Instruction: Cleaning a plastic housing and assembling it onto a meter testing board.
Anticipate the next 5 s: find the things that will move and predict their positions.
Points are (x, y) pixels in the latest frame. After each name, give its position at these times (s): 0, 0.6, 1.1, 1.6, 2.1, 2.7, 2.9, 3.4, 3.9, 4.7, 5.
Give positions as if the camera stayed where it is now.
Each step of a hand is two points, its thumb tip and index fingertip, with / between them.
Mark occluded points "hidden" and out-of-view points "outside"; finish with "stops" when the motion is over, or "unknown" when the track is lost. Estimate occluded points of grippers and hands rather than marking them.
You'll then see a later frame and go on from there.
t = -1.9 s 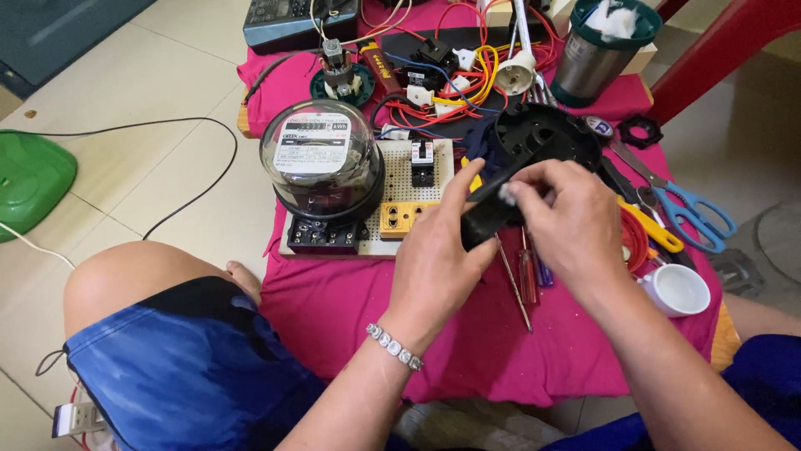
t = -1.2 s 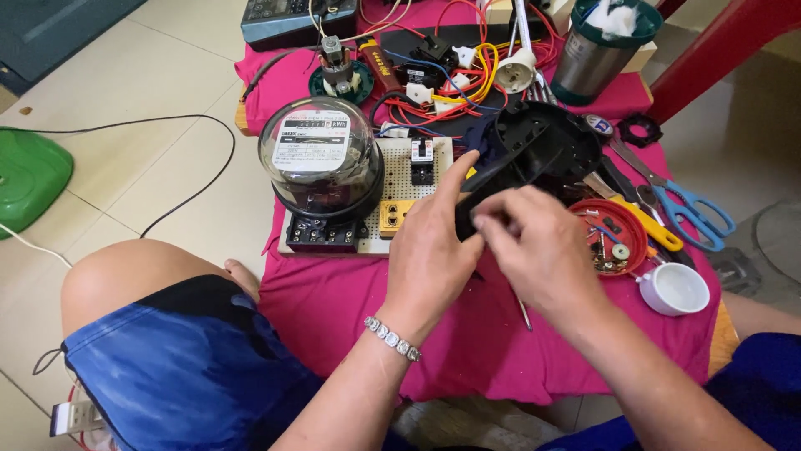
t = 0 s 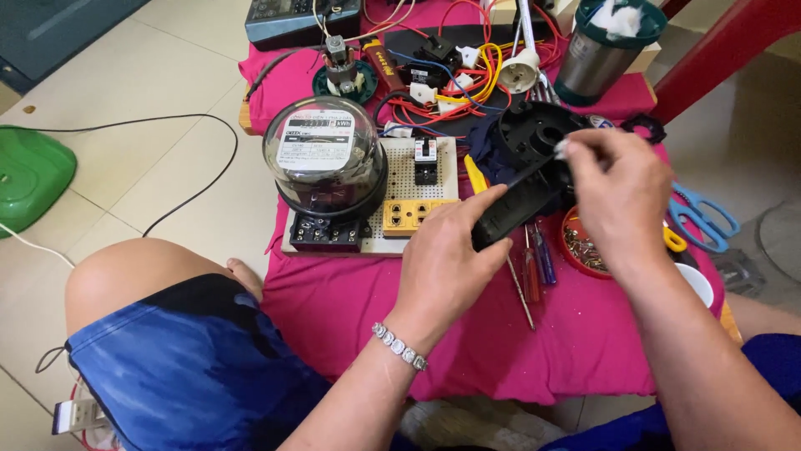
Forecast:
black plastic handle housing: (523, 200) (504, 189) (504, 195) (516, 198) (508, 192) (517, 207) (517, 211) (478, 221) (476, 182) (490, 179) (482, 169)
small white cotton wad: (562, 149) hidden hidden hidden (602, 143) (526, 173) (530, 161) hidden hidden (506, 167) (497, 181)
left hand: (499, 247)/(498, 191) (480, 249)/(500, 175) (473, 241)/(505, 170) (478, 241)/(507, 171) (488, 231)/(475, 195) (478, 205)/(478, 204) (475, 198)/(492, 206) (441, 184)/(479, 192) (418, 172)/(458, 178) (474, 179)/(464, 175) (483, 189)/(463, 166)
right hand: (576, 148)/(575, 141) (509, 203)/(507, 196) (522, 199)/(524, 195) (567, 171)/(570, 169) (619, 138)/(615, 133) (535, 170)/(535, 165) (537, 161)/(538, 156) (484, 187)/(485, 182) (454, 217)/(454, 212) (516, 170)/(518, 162) (498, 198)/(493, 188)

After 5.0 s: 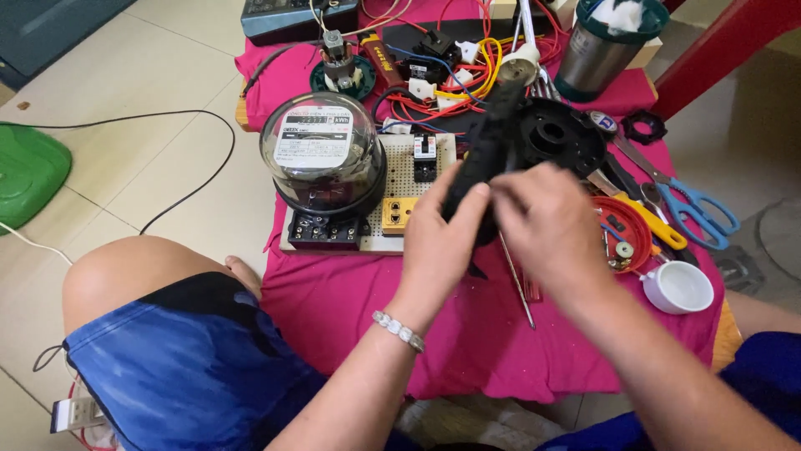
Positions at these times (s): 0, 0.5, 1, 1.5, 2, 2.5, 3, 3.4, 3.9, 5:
black plastic handle housing: (484, 169) (483, 170) (492, 183) (494, 189) (507, 186) (514, 193) (509, 189) (498, 174) (503, 160) (484, 159)
small white cotton wad: (499, 181) (484, 202) (507, 174) hidden hidden hidden (524, 162) (513, 168) hidden (507, 173)
left hand: (486, 189)/(465, 166) (474, 187)/(453, 173) (471, 189)/(458, 183) (486, 187)/(474, 184) (496, 187)/(481, 187) (487, 188)/(503, 196) (464, 185)/(479, 203) (483, 189)/(469, 168) (499, 193)/(473, 165) (438, 176)/(450, 152)
right hand: (501, 198)/(495, 188) (498, 206)/(496, 197) (517, 179)/(520, 172) (506, 184)/(507, 177) (520, 167)/(524, 165) (525, 157)/(529, 155) (539, 165)/(537, 156) (527, 170)/(521, 162) (509, 188)/(511, 183) (524, 175)/(519, 167)

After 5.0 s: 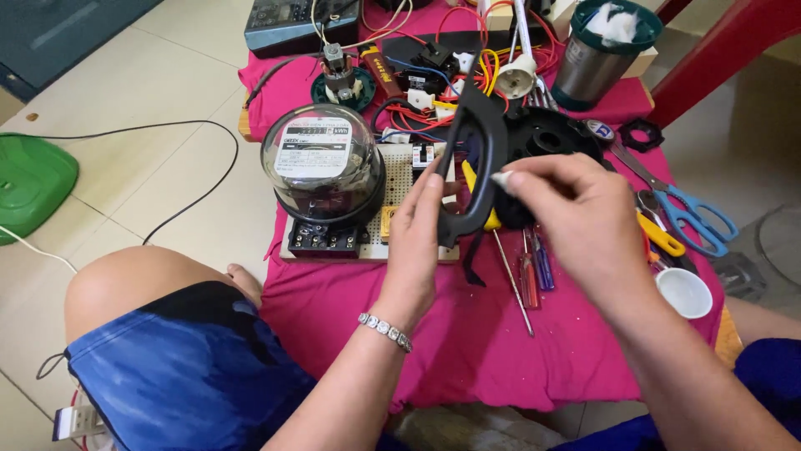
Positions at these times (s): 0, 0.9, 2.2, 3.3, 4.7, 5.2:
black plastic handle housing: (478, 165) (463, 125) (510, 192) (458, 224) (455, 245) (466, 236)
small white cotton wad: (501, 179) (441, 219) (531, 117) (472, 212) (480, 177) (477, 187)
left hand: (433, 183)/(445, 159) (422, 167)/(419, 132) (474, 218)/(486, 189) (473, 241)/(478, 204) (445, 218)/(481, 208) (486, 249)/(485, 217)
right hand: (517, 182)/(512, 173) (449, 228)/(447, 216) (546, 118)/(543, 113) (489, 212)/(477, 202) (495, 182)/(489, 177) (491, 188)/(484, 186)

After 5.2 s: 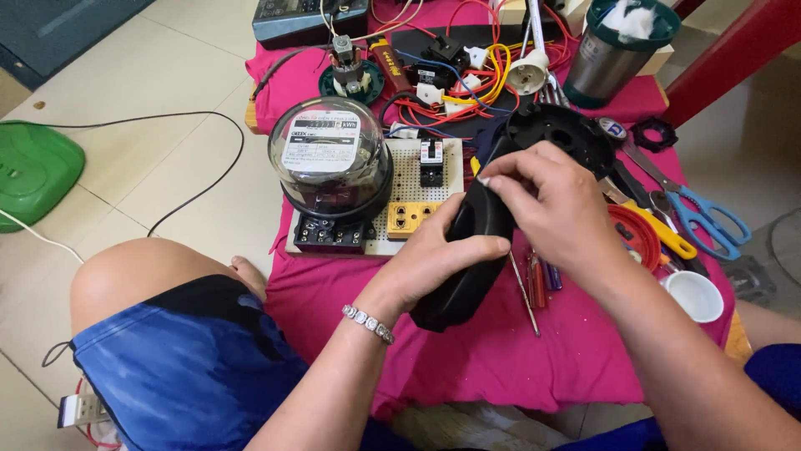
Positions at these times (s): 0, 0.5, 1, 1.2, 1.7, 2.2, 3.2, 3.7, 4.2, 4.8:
black plastic handle housing: (473, 232) (471, 224) (470, 224) (455, 225) (449, 206) (450, 200) (437, 201) (460, 177) (461, 163) (452, 154)
small white cotton wad: (484, 182) (483, 185) (487, 154) (445, 199) (426, 242) (427, 261) (439, 243) (461, 158) (465, 182) (475, 204)
left hand: (493, 245)/(492, 213) (484, 232)/(491, 196) (436, 184)/(470, 197) (422, 182)/(459, 202) (423, 175)/(454, 201) (424, 166)/(455, 182) (411, 155)/(437, 179) (433, 135)/(470, 150) (446, 153)/(452, 152) (428, 145)/(439, 136)
right hand: (499, 183)/(491, 181) (501, 188)/(490, 184) (499, 159)/(497, 156) (459, 206)/(455, 195) (444, 245)/(432, 241) (442, 263)/(432, 258) (453, 251)/(446, 242) (478, 160)/(472, 151) (483, 189)/(475, 177) (494, 210)/(485, 200)

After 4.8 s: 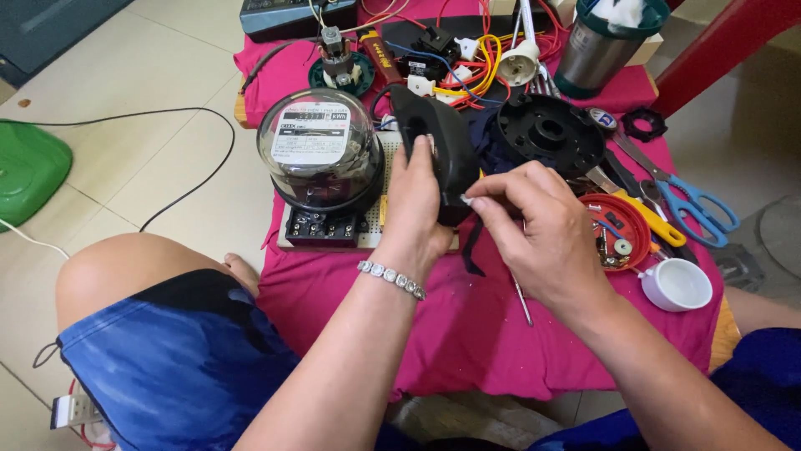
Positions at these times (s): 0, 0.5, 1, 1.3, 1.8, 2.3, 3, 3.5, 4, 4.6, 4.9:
black plastic handle housing: (443, 150) (443, 142) (446, 157) (457, 158) (457, 159) (453, 156) (465, 154) (491, 168) (496, 172) stops
small white cotton wad: (466, 199) (469, 201) (480, 200) (462, 196) (460, 182) (459, 178) (444, 204) (476, 169) (502, 142) (508, 116) (512, 101)
left hand: (419, 141)/(430, 133) (423, 148)/(429, 136) (415, 151)/(434, 141) (427, 150)/(450, 147) (435, 153)/(457, 154) (422, 127)/(484, 142) (424, 139)/(465, 148) (472, 137)/(493, 162) (470, 142)/(496, 168) (469, 147)/(510, 164) (455, 141)/(506, 144)
right hand: (484, 206)/(475, 195) (480, 209)/(479, 206) (492, 202)/(491, 197) (479, 199)/(472, 187) (474, 188)/(472, 178) (478, 188)/(468, 174) (460, 208)/(451, 200) (500, 145)/(498, 140) (514, 143)/(512, 134) (511, 134)/(513, 129) (528, 102)/(523, 92)

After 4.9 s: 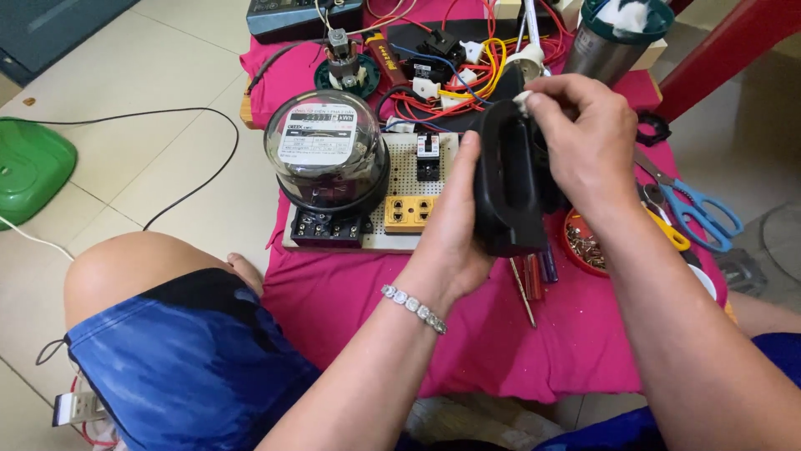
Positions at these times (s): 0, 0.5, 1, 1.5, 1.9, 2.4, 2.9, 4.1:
black plastic handle housing: (509, 173) (511, 175) (507, 175) (509, 181) (493, 168) (507, 170) (508, 177) (517, 189)
left hand: (466, 139)/(517, 143) (465, 146)/(513, 155) (489, 154)/(520, 168) (493, 146)/(513, 175) (475, 140)/(492, 161) (506, 140)/(489, 148) (501, 149)/(472, 151) (521, 173)/(504, 187)
right hand: (540, 102)/(535, 91) (551, 108)/(547, 102) (530, 148)/(531, 138) (522, 153)/(524, 151) (495, 198)/(504, 191) (508, 142)/(538, 136) (508, 159)/(523, 161) (520, 204)/(530, 205)

